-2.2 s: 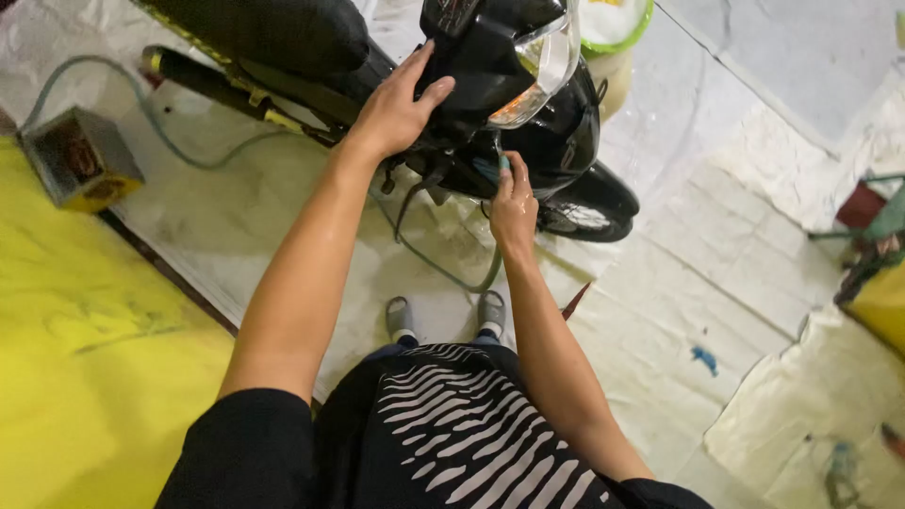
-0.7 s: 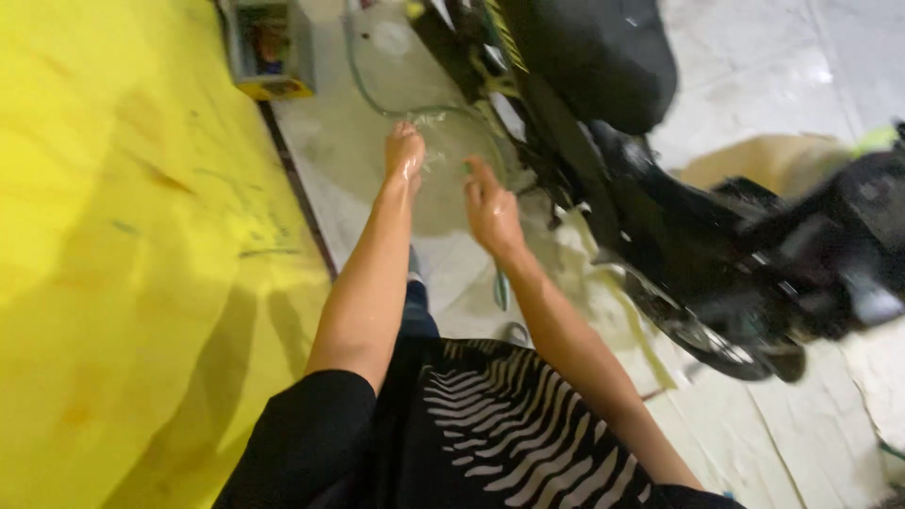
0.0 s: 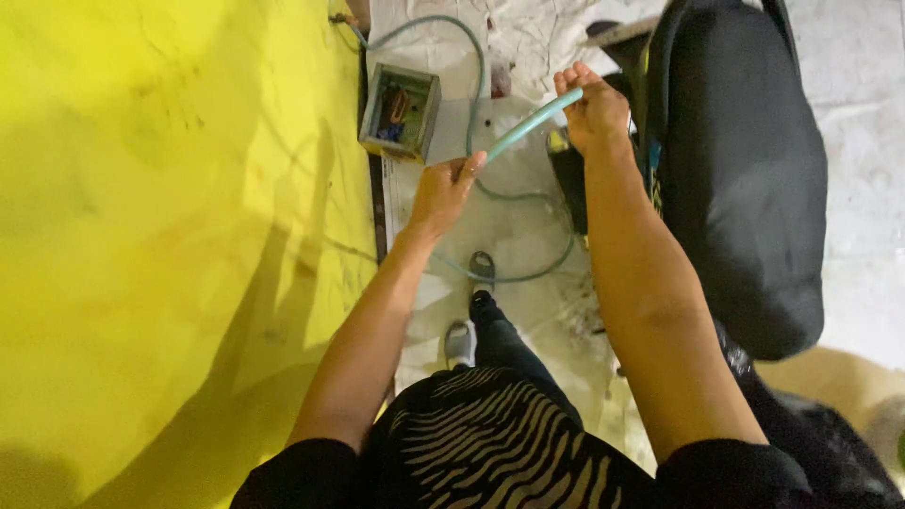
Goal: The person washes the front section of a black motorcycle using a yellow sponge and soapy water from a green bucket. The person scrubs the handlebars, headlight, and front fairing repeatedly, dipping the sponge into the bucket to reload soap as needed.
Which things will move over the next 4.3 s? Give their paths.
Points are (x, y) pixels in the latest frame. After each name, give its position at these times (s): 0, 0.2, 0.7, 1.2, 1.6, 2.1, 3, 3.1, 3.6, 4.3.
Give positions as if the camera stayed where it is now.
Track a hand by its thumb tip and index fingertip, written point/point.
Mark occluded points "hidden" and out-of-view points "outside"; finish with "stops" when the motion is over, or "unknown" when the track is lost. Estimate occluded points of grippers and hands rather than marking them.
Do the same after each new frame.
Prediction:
light green garden hose: (526, 130) (544, 81) (545, 37) (507, 93) (472, 123) (464, 168) stops
left hand: (482, 159)/(471, 194) (503, 102)/(475, 139) (517, 40)/(504, 75) (481, 19)/(484, 10) outside/(433, 14) (390, 132)/(384, 111) (424, 211)/(425, 210) (435, 224)/(436, 221) (505, 324)/(494, 325) (572, 444)/(554, 433)
right hand: (586, 78)/(577, 64) (591, 34)/(594, 26) outside outside (441, 7)/outside (497, 85)/(503, 78) (523, 291)/(553, 277) (524, 325)/(545, 316) outside outside

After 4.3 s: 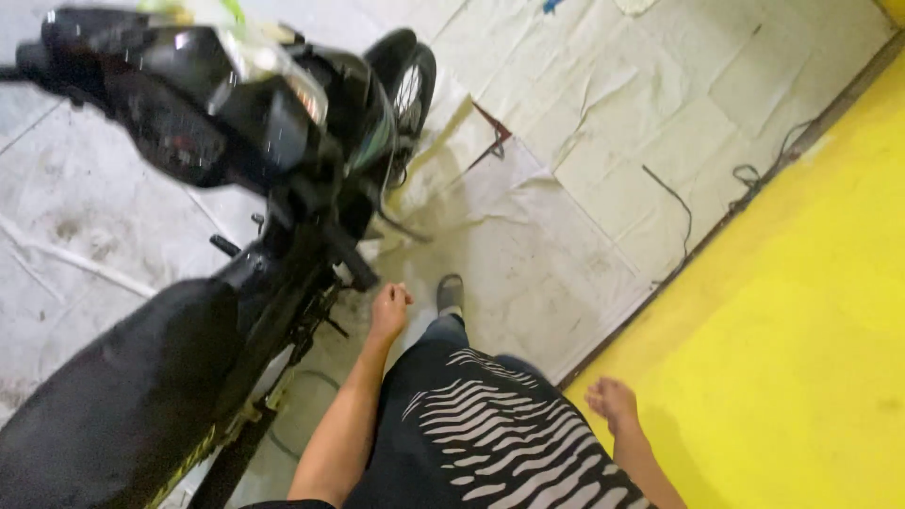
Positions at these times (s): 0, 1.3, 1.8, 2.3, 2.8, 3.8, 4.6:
left hand: (405, 281)/(409, 294) outside/(492, 2) outside outside (508, 11)/(510, 21) outside (524, 1)/(533, 17)
right hand: (599, 381)/(599, 377) outside outside outside outside outside outside

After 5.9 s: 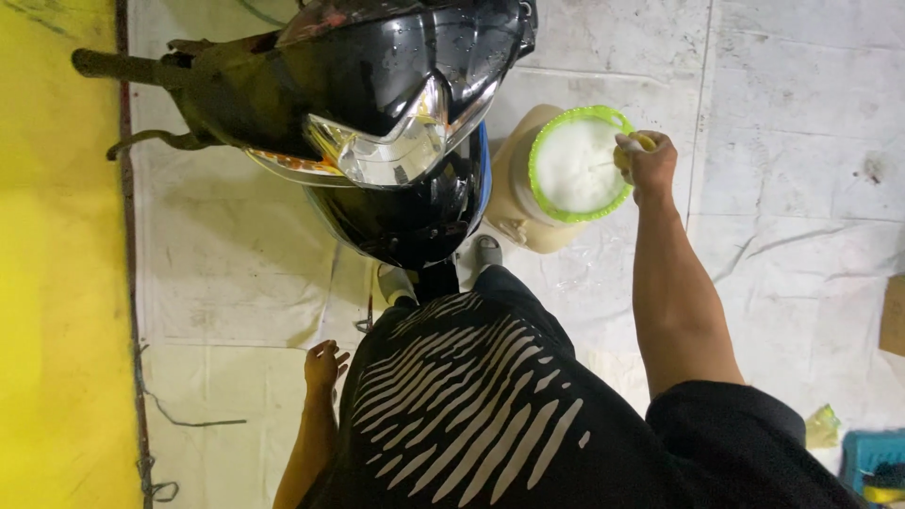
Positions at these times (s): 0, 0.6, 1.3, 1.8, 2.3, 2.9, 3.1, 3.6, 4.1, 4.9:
yellow sponge: (632, 153) (628, 182) (599, 154) (505, 108) (377, 46) (301, 8) (330, 48) (287, 65) (276, 78) (238, 74)
left hand: (333, 337)/(327, 340) (314, 347)/(310, 345) (116, 211)/(118, 209) unknown
right hand: (620, 138)/(639, 139) (643, 166)/(648, 165) (625, 149)/(646, 127) unknown

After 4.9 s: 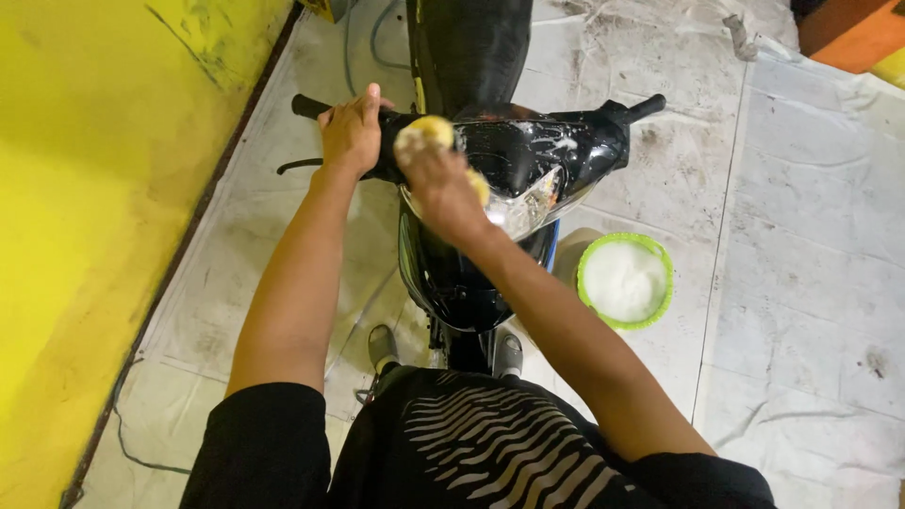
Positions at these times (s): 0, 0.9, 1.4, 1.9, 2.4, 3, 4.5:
yellow sponge: (436, 153) (570, 202) (486, 231) (503, 229) (485, 213) (542, 215) (574, 220)
right hand: (428, 185)/(411, 143) (556, 218)/(571, 188) (487, 259)/(481, 233) (488, 247)/(495, 225) (478, 251)/(473, 223) (520, 225)/(530, 205) (572, 231)/(598, 206)

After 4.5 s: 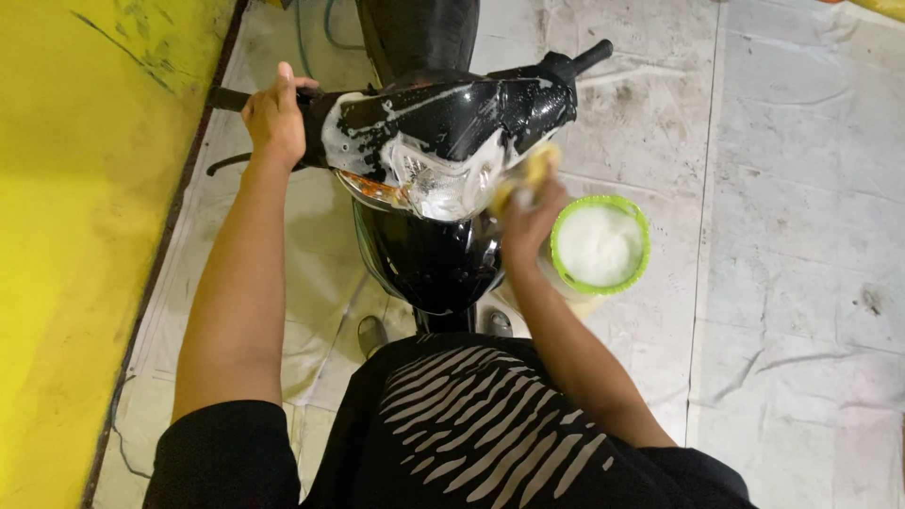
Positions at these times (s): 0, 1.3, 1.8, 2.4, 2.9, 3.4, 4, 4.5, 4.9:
yellow sponge: (526, 177) (435, 96) (381, 130) (380, 158) (377, 101) (451, 201) (440, 185) (510, 200) (497, 187)
left hand: (283, 63)/(320, 89) (295, 89)/(299, 113) (296, 86)/(301, 110) (297, 89)/(300, 106) (297, 88)/(297, 105) (297, 89)/(297, 106) (297, 91)/(294, 106) stops
right hand: (525, 189)/(549, 160) (415, 106)/(428, 95) (367, 167)/(345, 141) (373, 176)/(356, 164) (372, 117)/(357, 92) (437, 226)/(429, 201) (428, 207)/(425, 184) (508, 209)/(521, 181) (491, 209)/(498, 176)

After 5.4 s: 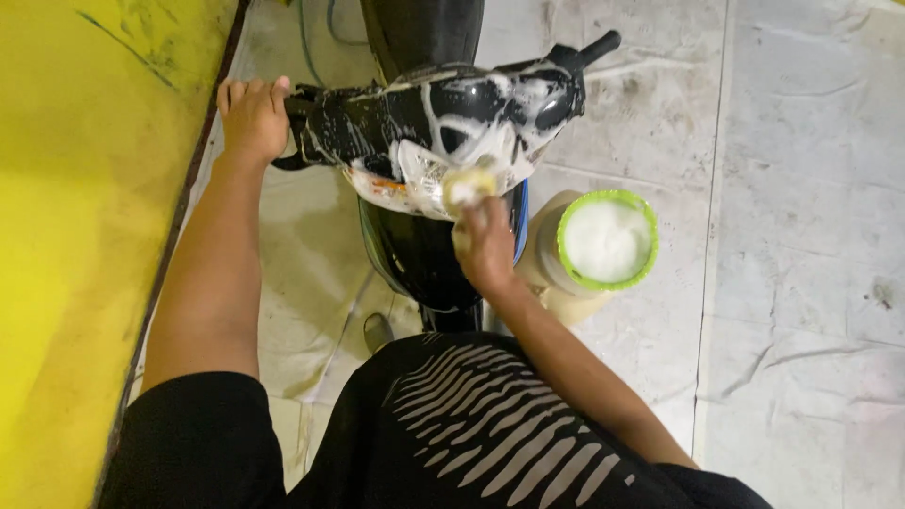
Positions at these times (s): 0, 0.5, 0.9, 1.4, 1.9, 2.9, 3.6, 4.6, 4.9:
yellow sponge: (471, 191) (453, 174) (439, 169) (499, 184) (542, 174) (489, 60) (384, 90) (459, 98) (337, 110)
left hand: (284, 81)/(280, 91) (282, 86)/(283, 93) (281, 83)/(280, 94) (283, 80)/(280, 93) (288, 79)/(283, 103) (282, 91)/(280, 99) (284, 91)/(288, 121) (286, 84)/(287, 109) (286, 86)/(286, 114)
right hand: (468, 215)/(466, 197) (440, 193)/(438, 167) (428, 184)/(423, 169) (501, 195)/(516, 183) (546, 167)/(557, 156) (483, 83)/(479, 80) (374, 111)/(373, 101) (434, 136)/(435, 115) (335, 142)/(330, 113)

